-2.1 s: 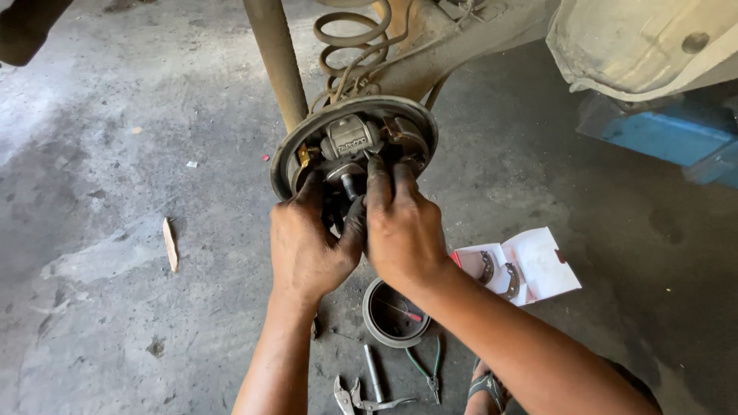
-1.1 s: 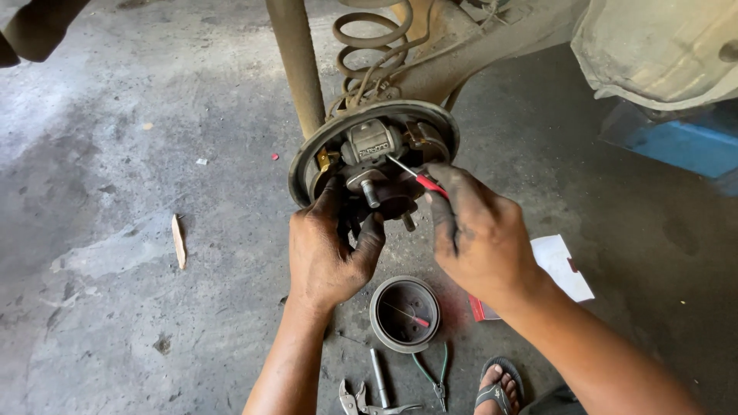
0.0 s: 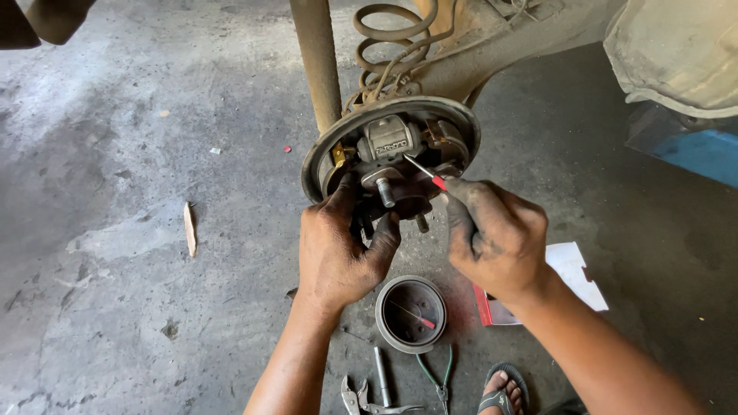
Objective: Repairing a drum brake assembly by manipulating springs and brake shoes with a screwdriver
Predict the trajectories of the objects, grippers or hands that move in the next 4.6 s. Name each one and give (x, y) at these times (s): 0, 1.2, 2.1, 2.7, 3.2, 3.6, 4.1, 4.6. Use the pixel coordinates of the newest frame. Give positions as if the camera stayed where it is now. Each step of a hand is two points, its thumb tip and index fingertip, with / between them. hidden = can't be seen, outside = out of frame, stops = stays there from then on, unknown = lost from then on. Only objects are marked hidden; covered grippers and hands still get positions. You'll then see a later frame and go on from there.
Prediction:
red-handled screwdriver: (437, 180) (451, 161) (503, 140) (488, 177) (456, 182) (488, 180) (480, 174) (494, 139)
wheel hub with four studs: (398, 198) (407, 198) (413, 188) (413, 185) (407, 198) stops
left hand: (398, 213)/(382, 214) (367, 198)/(366, 219) (409, 171)/(351, 171) (405, 173)/(348, 173) (359, 190)/(377, 211) (355, 182)/(359, 200) (360, 187)/(363, 201) (353, 209)/(360, 175)
right hand: (446, 191)/(439, 191) (461, 154)/(454, 157) (516, 146)/(512, 146) (502, 183)/(496, 180) (465, 184)/(460, 185) (500, 191)/(497, 188) (489, 185)/(487, 178) (541, 165)/(509, 136)

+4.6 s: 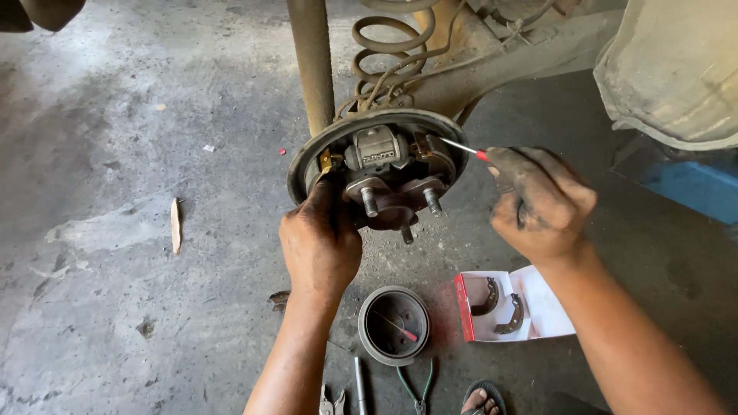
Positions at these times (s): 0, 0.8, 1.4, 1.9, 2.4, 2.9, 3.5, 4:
red-handled screwdriver: (480, 156) (476, 128) (474, 192) (471, 184) (424, 197) (418, 194) (417, 190) (430, 198)
left hand: (337, 216)/(346, 182) (346, 202)/(344, 179) (355, 202)/(346, 198) (351, 206)/(351, 212) (346, 203)/(345, 201) (321, 194)/(328, 196) (330, 182)/(337, 188) (335, 178)/(342, 180)
right hand: (524, 185)/(495, 154) (487, 123)/(481, 124) (492, 202)/(482, 191) (484, 188)/(470, 181) (436, 205)/(425, 192) (433, 214)/(416, 202) (418, 205)/(423, 185) (435, 210)/(432, 202)

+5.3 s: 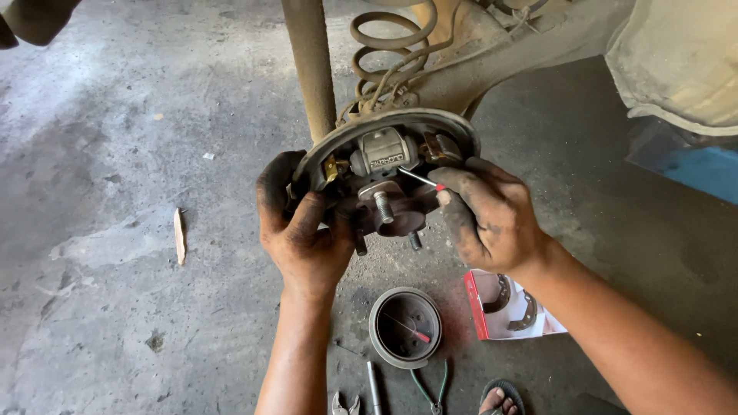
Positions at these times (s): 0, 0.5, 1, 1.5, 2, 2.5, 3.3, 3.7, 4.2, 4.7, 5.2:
red-handled screwdriver: (438, 187) (442, 188) (445, 185) (445, 183) (461, 186) (463, 106) (483, 112) (492, 117) (550, 175) (502, 209) (496, 215)
left hand: (340, 178)/(338, 191) (351, 192)/(340, 190) (356, 197)/(351, 191) (361, 199)/(358, 198) (362, 199)/(358, 192) (359, 207)/(357, 198) (357, 185)/(336, 184) (358, 171)/(320, 191) (349, 182)/(310, 206) (339, 201)/(311, 180) (341, 187)/(316, 170)
right hand: (446, 193)/(429, 178) (445, 183)/(423, 180) (451, 184)/(431, 183) (446, 180)/(429, 177) (471, 191)/(452, 173) (416, 163)/(432, 100) (430, 162)/(452, 102) (425, 166)/(450, 109) (562, 169)/(580, 156) (515, 206)/(513, 190) (460, 194)/(454, 168)

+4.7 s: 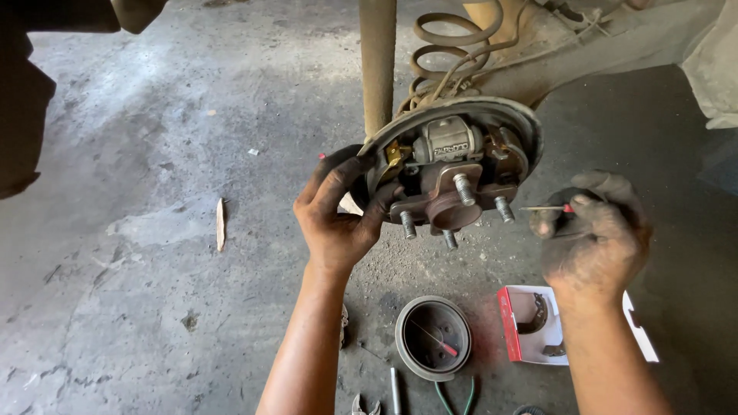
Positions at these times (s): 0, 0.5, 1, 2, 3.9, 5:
red-handled screwdriver: (564, 209) (558, 214) (560, 192) (560, 180) hidden (566, 251)
left hand: (396, 186)/(370, 163) (402, 170)/(380, 150) (395, 168)/(401, 171) (413, 176)/(404, 172) (415, 171)/(408, 173) (412, 171)/(400, 168)
right hand: (579, 206)/(577, 190) (519, 190)/(516, 162) (506, 165)/(525, 151) (506, 152)/(522, 153) outside/(398, 410) (635, 228)/(575, 195)

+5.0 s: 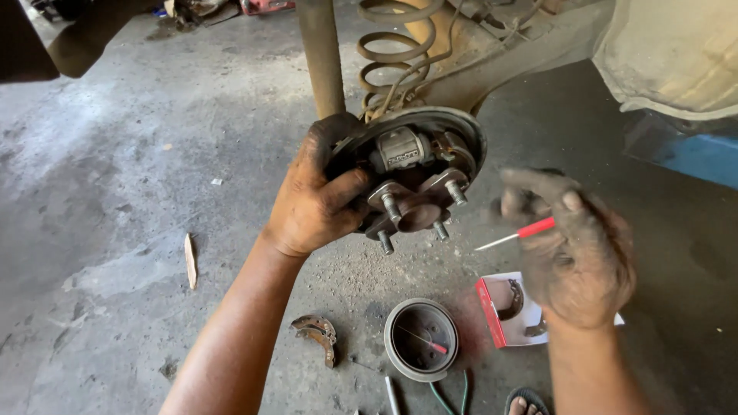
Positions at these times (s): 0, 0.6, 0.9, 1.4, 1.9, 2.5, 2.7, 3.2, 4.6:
red-handled screwdriver: (521, 233) (446, 206) (439, 196) (417, 203) (404, 189) (433, 194) (427, 193) (408, 195) (438, 199)
right hand: (573, 204)/(521, 182) (453, 218)/(449, 201) (446, 206)/(448, 189) (404, 211)/(405, 192) (370, 234)/(376, 192) (435, 228)/(428, 187) (428, 223)/(425, 184) (375, 235)/(383, 194) (449, 239)/(441, 207)

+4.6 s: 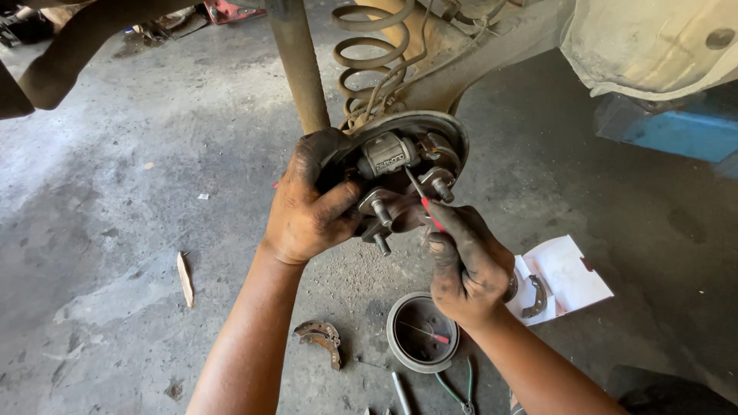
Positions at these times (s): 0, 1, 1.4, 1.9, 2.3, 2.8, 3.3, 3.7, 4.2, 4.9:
red-handled screwdriver: (426, 202) (412, 196) (408, 198) (420, 197) (415, 195) (424, 198) (412, 196) (503, 227) (484, 194) (493, 193)
right hand: (440, 239)/(429, 208) (412, 232)/(410, 202) (397, 236)/(396, 205) (430, 233)/(423, 205) (412, 234)/(410, 208) (442, 233)/(430, 208) (410, 235)/(406, 206) (477, 208)/(464, 197) (450, 168)/(450, 140) (455, 169)/(454, 143)

